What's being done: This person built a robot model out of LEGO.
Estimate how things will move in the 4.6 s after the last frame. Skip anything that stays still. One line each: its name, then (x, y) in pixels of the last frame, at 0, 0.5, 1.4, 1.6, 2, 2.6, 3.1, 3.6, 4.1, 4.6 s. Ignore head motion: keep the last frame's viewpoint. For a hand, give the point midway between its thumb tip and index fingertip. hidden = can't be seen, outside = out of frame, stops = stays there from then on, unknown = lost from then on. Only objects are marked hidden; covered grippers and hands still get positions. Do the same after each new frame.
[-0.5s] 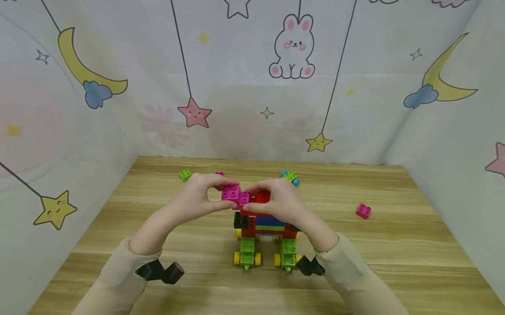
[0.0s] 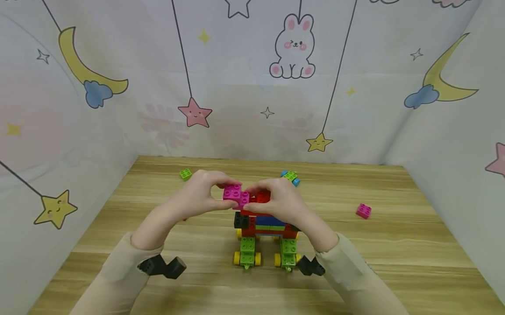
left hand: (235, 195) (236, 195) (237, 196) (237, 196) (237, 196) (236, 196) (236, 196) (229, 189) (213, 168) (216, 168)

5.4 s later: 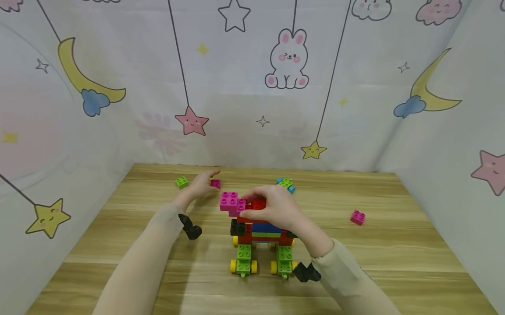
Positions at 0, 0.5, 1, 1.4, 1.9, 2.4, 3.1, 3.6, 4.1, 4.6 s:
pink square LEGO brick: (215, 184) (215, 183) (214, 184) (213, 183) (216, 169) (223, 156) (265, 176) (290, 192) (295, 202) (301, 201)
left hand: (217, 179) (216, 181) (214, 183) (213, 182) (215, 168) (222, 157) (262, 175) (286, 189) (290, 197) (287, 201)
right hand: (237, 206) (238, 206) (237, 206) (237, 206) (237, 206) (245, 192) (277, 179) (287, 191) (289, 201) (294, 202)

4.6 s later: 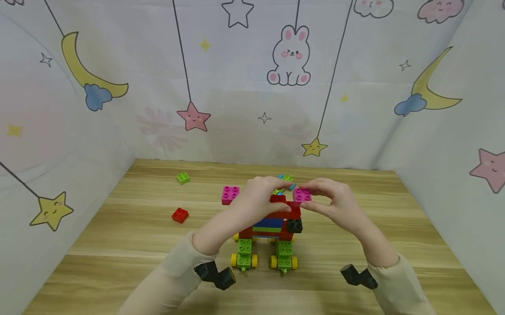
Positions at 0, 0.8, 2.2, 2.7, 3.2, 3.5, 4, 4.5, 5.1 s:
left hand: (288, 196) (284, 203) (284, 202) (285, 199) (295, 201) (299, 202) stops
right hand: (295, 197) (296, 202) (292, 204) (297, 200) (323, 186) (338, 185) (353, 194) (351, 205) (347, 210)

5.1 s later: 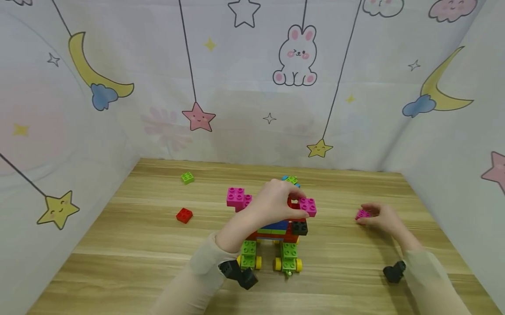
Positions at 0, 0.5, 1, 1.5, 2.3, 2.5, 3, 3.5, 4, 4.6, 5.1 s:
pink square LEGO brick: (363, 215) (364, 214) (354, 203) (343, 191) (328, 194) (324, 199) (321, 201) stops
right hand: (352, 213) (352, 214) (344, 199) (332, 188) (315, 193) (312, 197) (309, 201) stops

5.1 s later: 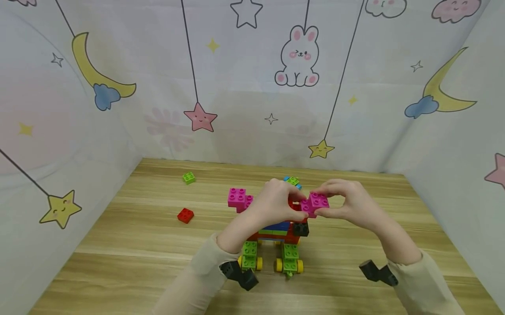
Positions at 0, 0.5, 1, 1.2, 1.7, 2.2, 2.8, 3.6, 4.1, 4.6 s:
left hand: (302, 207) (302, 207) (302, 207) (302, 206) (303, 207) (303, 206) (300, 206) (230, 177) (205, 182) (196, 198)

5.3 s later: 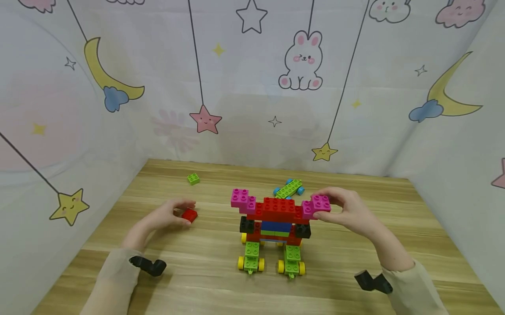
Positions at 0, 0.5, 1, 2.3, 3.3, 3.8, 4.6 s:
red square LEGO brick: (189, 215) (189, 216) (189, 215) (217, 171) (272, 183) (281, 191) (280, 193)
left hand: (191, 211) (190, 214) (188, 214) (216, 173) (269, 183) (276, 190) (272, 192)
right hand: (307, 205) (308, 205) (308, 205) (306, 195) (284, 186) (280, 190) (280, 193)

